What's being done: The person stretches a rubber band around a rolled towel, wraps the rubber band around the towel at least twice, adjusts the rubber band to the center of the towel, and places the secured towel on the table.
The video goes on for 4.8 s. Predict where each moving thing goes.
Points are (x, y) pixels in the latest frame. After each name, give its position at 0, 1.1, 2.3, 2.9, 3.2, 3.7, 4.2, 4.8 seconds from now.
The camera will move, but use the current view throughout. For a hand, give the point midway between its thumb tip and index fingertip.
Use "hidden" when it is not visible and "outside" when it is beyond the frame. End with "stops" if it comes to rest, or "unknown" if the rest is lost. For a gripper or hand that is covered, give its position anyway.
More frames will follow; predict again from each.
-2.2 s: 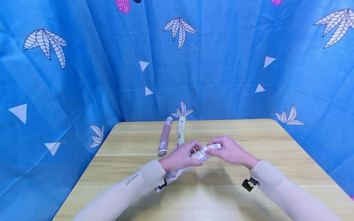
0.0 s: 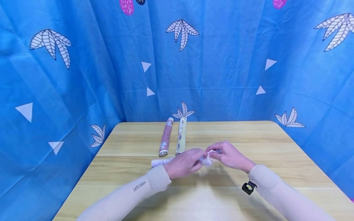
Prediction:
right hand: (205, 155) (206, 160) (213, 152) (205, 153) (206, 153) (205, 155) (207, 150) (205, 150)

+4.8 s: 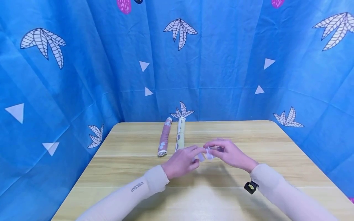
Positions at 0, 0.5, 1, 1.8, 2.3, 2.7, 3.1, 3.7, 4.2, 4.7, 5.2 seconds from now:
left hand: (201, 157) (201, 158) (200, 160) (201, 159) (198, 159) (197, 158) (197, 159) (198, 159) (200, 158) (198, 163) (201, 159)
right hand: (204, 151) (204, 154) (204, 155) (207, 153) (207, 152) (205, 157) (205, 158) (207, 157) (207, 154) (206, 156) (209, 154)

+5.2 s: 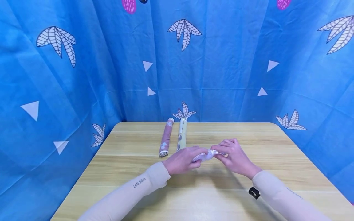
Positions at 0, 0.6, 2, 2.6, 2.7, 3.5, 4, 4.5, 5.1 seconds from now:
thin yellow rubber band: (204, 155) hidden hidden hidden hidden hidden hidden hidden (194, 151)
left hand: (202, 159) (200, 164) (200, 163) (196, 164) (196, 163) (203, 158) (199, 162) (194, 160) (196, 155)

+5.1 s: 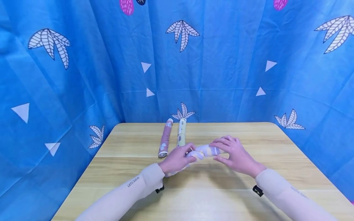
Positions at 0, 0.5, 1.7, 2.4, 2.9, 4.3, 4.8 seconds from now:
thin yellow rubber band: (193, 152) hidden hidden (193, 154) (194, 157) (193, 159) (197, 161)
left hand: (195, 156) (198, 155) (192, 163) (192, 159) (196, 160) (191, 162) (198, 162)

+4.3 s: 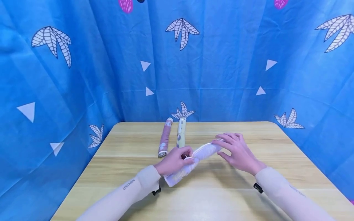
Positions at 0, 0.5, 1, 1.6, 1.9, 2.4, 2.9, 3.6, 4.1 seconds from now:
lavender striped rolled towel: (196, 158) (199, 160) (199, 159) (197, 157) (199, 160) (202, 161) (203, 159) (198, 158) (200, 159)
thin yellow rubber band: (192, 158) (197, 160) (196, 160) (195, 160) (197, 162) (201, 160) (203, 158) (198, 159) (199, 161)
left hand: (191, 161) (197, 161) (195, 162) (192, 164) (196, 167) (199, 163) (199, 162) (195, 161) (197, 160)
right hand: (213, 150) (215, 147) (216, 148) (216, 145) (214, 146) (213, 150) (214, 149) (211, 146) (208, 144)

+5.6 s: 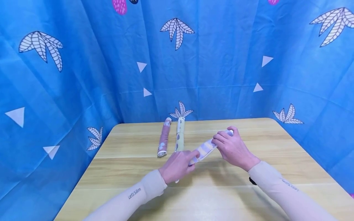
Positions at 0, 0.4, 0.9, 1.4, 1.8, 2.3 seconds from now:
lavender striped rolled towel: (199, 155) (199, 155) (197, 150) (194, 140) stops
left hand: (195, 162) (194, 162) (194, 156) (192, 144) (192, 141) (191, 140)

